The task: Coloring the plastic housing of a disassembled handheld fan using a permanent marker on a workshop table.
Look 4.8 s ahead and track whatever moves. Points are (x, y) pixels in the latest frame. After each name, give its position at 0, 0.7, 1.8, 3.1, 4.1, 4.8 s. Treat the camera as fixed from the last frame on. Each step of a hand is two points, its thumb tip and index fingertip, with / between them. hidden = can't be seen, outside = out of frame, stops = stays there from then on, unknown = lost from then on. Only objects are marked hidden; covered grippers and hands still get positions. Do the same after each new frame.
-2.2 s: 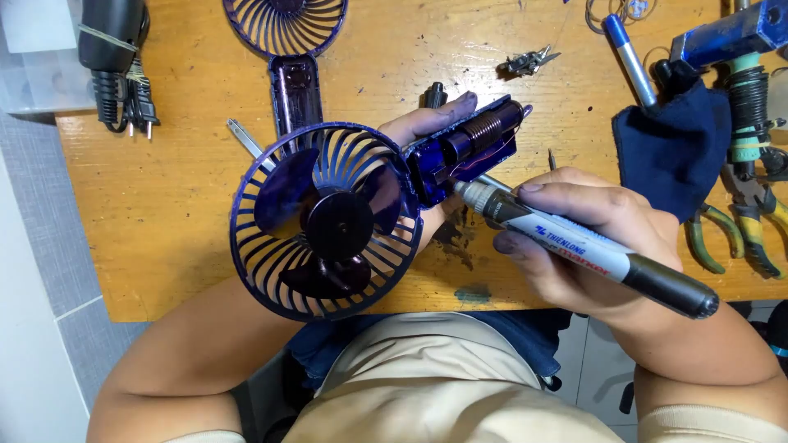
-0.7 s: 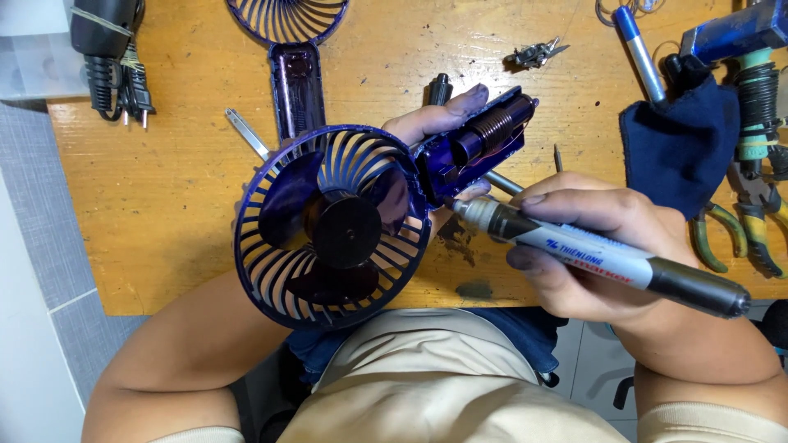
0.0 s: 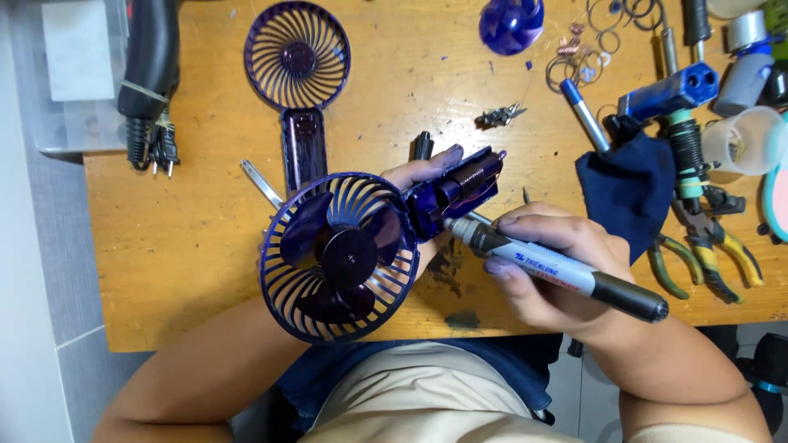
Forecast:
purple fan housing with blades: (367, 246) (370, 238) (368, 239) (363, 238) (372, 234) (386, 245)
black and grey permanent marker: (552, 267) (539, 268) (561, 257) (556, 260) (579, 255) (575, 251)
left hand: (451, 235)/(451, 151) (460, 222)/(456, 157) (440, 212)/(434, 164) (455, 203)/(452, 155) (477, 225)/(462, 158) (454, 213)/(437, 153)
right hand: (494, 265)/(506, 227) (483, 275)/(496, 234) (501, 252)/(515, 217) (498, 258)/(510, 222) (530, 255)/(532, 214) (523, 257)/(528, 214)

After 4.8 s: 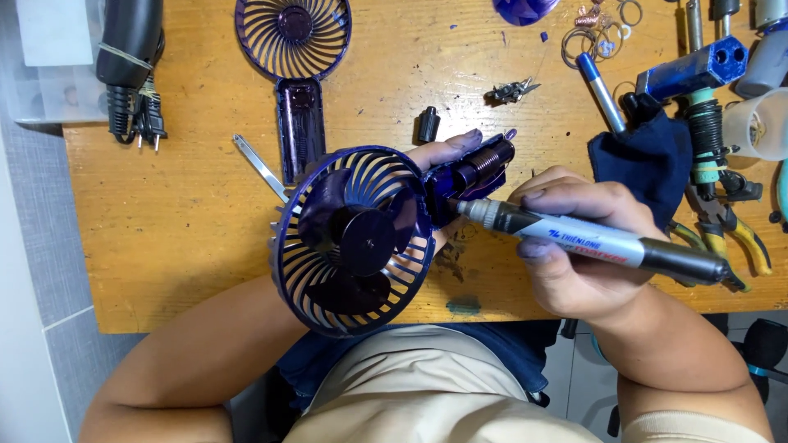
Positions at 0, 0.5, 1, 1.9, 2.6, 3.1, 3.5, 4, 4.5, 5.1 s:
purple fan housing with blades: (384, 229) (380, 228) (382, 233) (373, 226) (362, 180) (437, 125) (467, 131) (468, 133) (474, 138) (474, 139)
black and grey permanent marker: (587, 239) (591, 230) (588, 224) (586, 239) (575, 262) (640, 218) (617, 225) (607, 225) (585, 232) (598, 230)
purple battery wrapped in wire coil: (483, 161) (482, 161) (482, 164) (480, 165) (489, 187) (465, 230) hidden hidden hidden hidden
left hand: (456, 196)/(441, 131) (466, 208)/(451, 139) (477, 215)/(466, 149) (473, 208)/(468, 132) (473, 229)/(457, 158) (447, 227)/(483, 164) (462, 229)/(474, 189) (461, 229)/(466, 207) (466, 239)/(469, 213) (466, 237)/(470, 212)
right hand: (531, 244)/(537, 199) (534, 231)/(545, 191) (533, 228)/(539, 192) (527, 235)/(537, 199) (523, 251)/(545, 215) (600, 219)/(621, 167) (542, 224)/(561, 181) (536, 213)/(569, 184) (527, 218)/(545, 189) (530, 208)/(557, 186)

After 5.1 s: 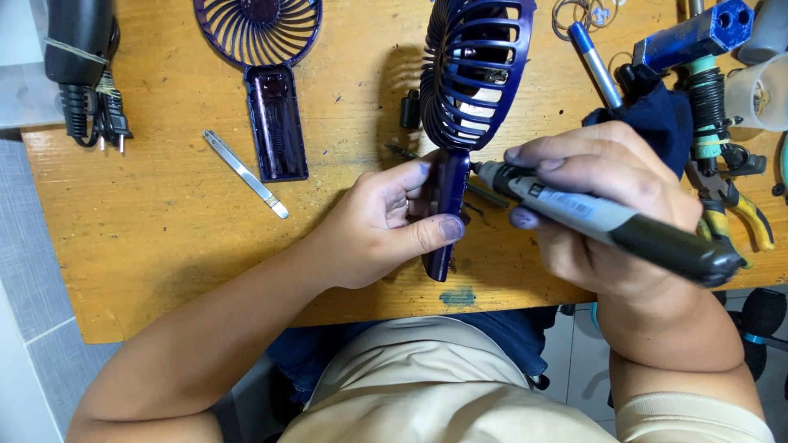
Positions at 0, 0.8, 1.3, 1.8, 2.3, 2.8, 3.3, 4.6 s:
purple fan housing with blades: (462, 121) (424, 105) (427, 108) (424, 110) (435, 110) (458, 111) (457, 115) (402, 86)
black and grey permanent marker: (597, 217) (570, 245) (538, 244) (525, 253) (572, 239) (603, 231) (599, 230) (525, 154)
purple battery wrapped in wire coil: hidden (440, 213) (438, 215) (442, 215) (411, 215) (408, 211) (411, 207) (435, 201)
left hand: (457, 227)/(461, 199) (419, 186)/(460, 149) (409, 176)/(459, 174) (414, 179)/(471, 160) (388, 173)/(441, 214) (396, 167)/(460, 166) (420, 227)/(453, 177) (401, 169)/(425, 109)
right hand: (523, 195)/(552, 170) (530, 227)/(537, 202) (497, 226)/(507, 211) (493, 232)/(492, 219) (518, 235)/(557, 199) (545, 219)/(601, 190) (541, 213)/(589, 188) (446, 259)/(501, 177)

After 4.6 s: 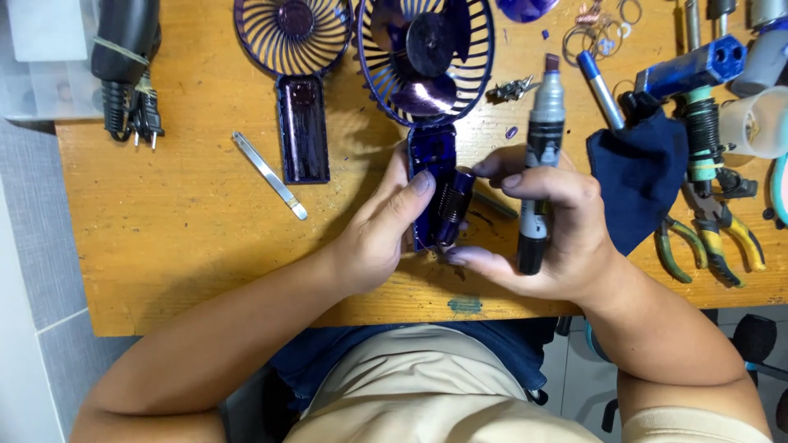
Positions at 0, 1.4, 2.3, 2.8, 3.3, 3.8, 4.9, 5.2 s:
purple fan housing with blades: (428, 101) (418, 100) (424, 100) (417, 98) (402, 100) (397, 100) (409, 90) (414, 89)
black and grey permanent marker: (540, 166) (511, 229) (507, 222) (505, 227) (497, 225) (499, 223) (509, 236) (509, 235)
purple battery wrapped in wire coil: (454, 207) (457, 247) (467, 251) (467, 253) (468, 251) (467, 250) (464, 256) (465, 258)
left hand: (426, 175)/(446, 123) (459, 209)/(447, 165) (445, 192)/(462, 146) (459, 221)/(460, 163) (457, 222)/(447, 143) (453, 218)/(441, 135) (457, 221)/(452, 156) (459, 224)/(451, 151)
right hand: (462, 263)/(518, 186) (484, 230)/(474, 199) (485, 218)/(489, 186) (484, 231)/(489, 191) (490, 262)/(487, 188) (493, 254)/(491, 186) (500, 259)/(492, 197) (502, 257)/(491, 194)

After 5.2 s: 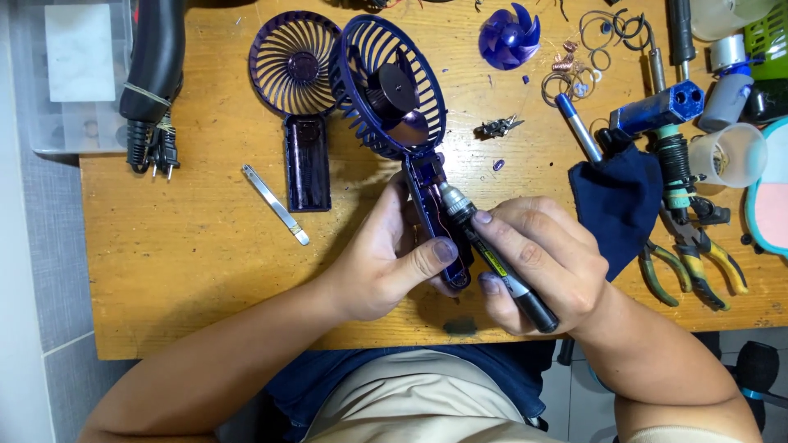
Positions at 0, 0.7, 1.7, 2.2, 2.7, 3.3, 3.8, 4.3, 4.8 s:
purple fan housing with blades: (409, 127) (418, 138) (461, 169) (464, 171) (465, 173) (465, 171) (464, 178) (429, 137) (421, 152)
black and grey permanent marker: (496, 257) (531, 234) (556, 243) (555, 245) (532, 276) (552, 269) (562, 255) (610, 231) (626, 211)
purple battery wrapped in wire coil: (457, 279) (443, 290) (409, 311) (408, 318) (415, 318) (414, 321) (411, 323) hidden hidden
left hand: (451, 247)/(443, 181) (424, 235)/(446, 206) (401, 244)/(434, 254) (401, 251)/(453, 248) (409, 259)/(445, 255) (410, 262)/(445, 253) (410, 269)/(436, 255) (439, 247)/(473, 222) (457, 273)/(465, 233)
right hand: (489, 277)/(479, 220) (528, 255)/(544, 224) (558, 268)/(558, 221) (555, 265)/(559, 225) (522, 304)/(533, 260) (552, 291)/(554, 252) (564, 276)/(561, 235) (660, 268)/(634, 211) (625, 231)/(653, 199)

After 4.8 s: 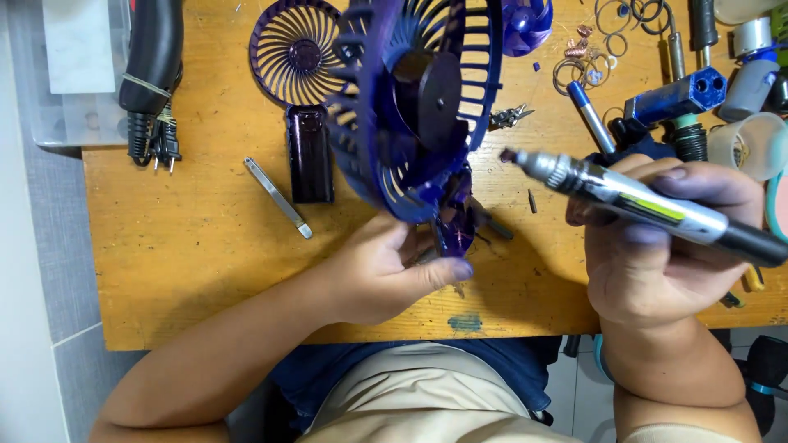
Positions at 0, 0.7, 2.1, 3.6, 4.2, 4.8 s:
purple fan housing with blades: (425, 141) (446, 156) (473, 159) (416, 138) (362, 94) (395, 92)
black and grey permanent marker: (640, 206) (701, 185) (648, 135) (554, 169) (509, 220) (523, 283)
purple battery wrapped in wire coil: hidden hidden hidden (460, 207) (489, 196) (468, 187)
left hand: (462, 268)/(470, 225) (458, 253)/(426, 231) (461, 254)/(472, 221) (459, 244)/(469, 198) (433, 202)/(437, 159) (423, 190)/(438, 158)
right hand: (639, 226)/(670, 192) (718, 175)/(738, 144) (560, 183)/(627, 15) (548, 187)/(549, 159) (481, 204)/(513, 204) (487, 243)/(511, 255)

